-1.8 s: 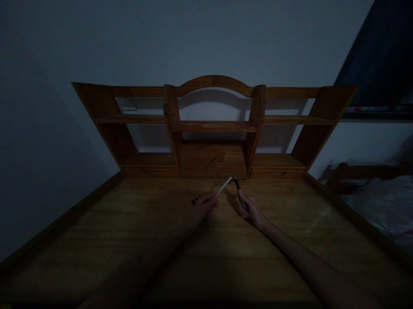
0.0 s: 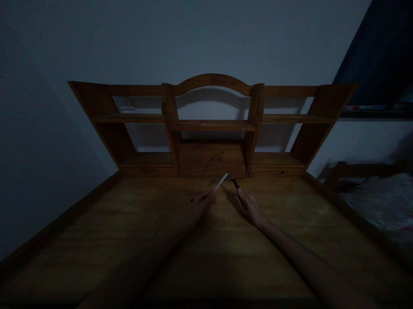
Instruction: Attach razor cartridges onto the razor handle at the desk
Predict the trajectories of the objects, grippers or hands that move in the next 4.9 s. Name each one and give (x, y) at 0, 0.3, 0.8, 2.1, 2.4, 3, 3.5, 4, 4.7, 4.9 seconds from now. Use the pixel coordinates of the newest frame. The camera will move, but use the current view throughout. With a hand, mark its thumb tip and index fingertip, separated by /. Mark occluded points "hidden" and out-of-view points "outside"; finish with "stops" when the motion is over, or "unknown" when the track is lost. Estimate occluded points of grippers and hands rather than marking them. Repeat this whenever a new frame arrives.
white toothbrush: (218, 185) (218, 186) (218, 185) (225, 191) (223, 189) (211, 182) (219, 185) (219, 187) stops
left hand: (215, 192)/(216, 203) (214, 193)/(215, 203) (215, 192)/(216, 203) (216, 195)/(218, 197) (216, 194)/(218, 195) (207, 189)/(211, 193) (213, 193)/(216, 196) (212, 193)/(216, 196) (215, 195)/(219, 199) (216, 195)/(219, 202)
right hand: (240, 190)/(242, 204) (240, 190)/(243, 204) (240, 191)/(242, 204) (238, 191)/(242, 203) (236, 195)/(242, 204) (239, 198)/(239, 202) (240, 192)/(236, 199) (244, 191)/(241, 200) (242, 197)/(238, 203) (240, 196)/(238, 204)

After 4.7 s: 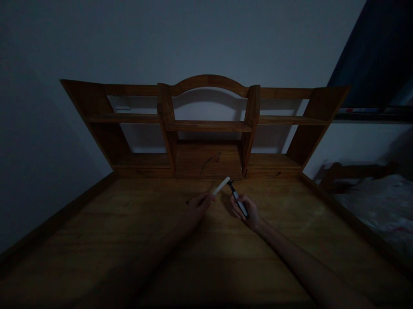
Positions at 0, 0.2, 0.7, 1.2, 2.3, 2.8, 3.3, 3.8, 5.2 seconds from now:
right hand: (238, 198)/(234, 205) (236, 197)/(234, 205) (228, 199)/(235, 206) (230, 197)/(235, 206) stops

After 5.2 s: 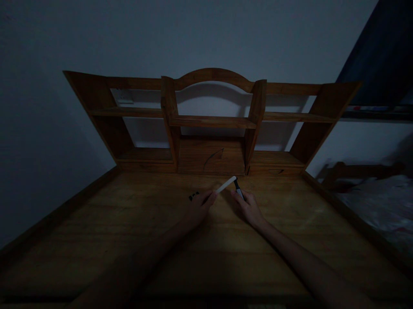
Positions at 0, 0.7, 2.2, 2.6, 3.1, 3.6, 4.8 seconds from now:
black and silver razor handle: (239, 191) (241, 188) (248, 182) (247, 183) stops
white toothbrush: (223, 187) (218, 185) (217, 198) (209, 214) stops
left hand: (216, 193)/(216, 202) (214, 191)/(215, 200) (220, 207)/(224, 209) (199, 184)/(199, 187) (196, 192)/(198, 191) (197, 197)/(202, 196) (198, 201)/(200, 201)
right hand: (234, 193)/(238, 202) (236, 190)/(239, 201) (244, 183)/(244, 193) (243, 184)/(243, 195) stops

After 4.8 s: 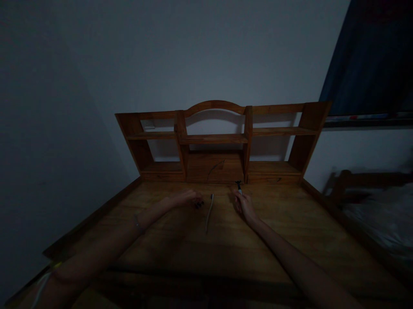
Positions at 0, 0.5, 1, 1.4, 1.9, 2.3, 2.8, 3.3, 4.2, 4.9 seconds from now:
black and silver razor handle: (239, 190) (240, 190) (239, 190) (238, 188) (237, 189) (233, 194) (228, 198) stops
dark razor cartridge: (196, 205) (196, 205) (206, 195) (212, 188) (219, 194) (215, 191) (217, 196) (220, 195) stops
right hand: (236, 191)/(237, 201) (236, 191)/(237, 201) (235, 191)/(236, 201) (236, 191)/(235, 202) (234, 192)/(234, 198) (229, 195)/(228, 196) (225, 199)/(224, 202) unknown

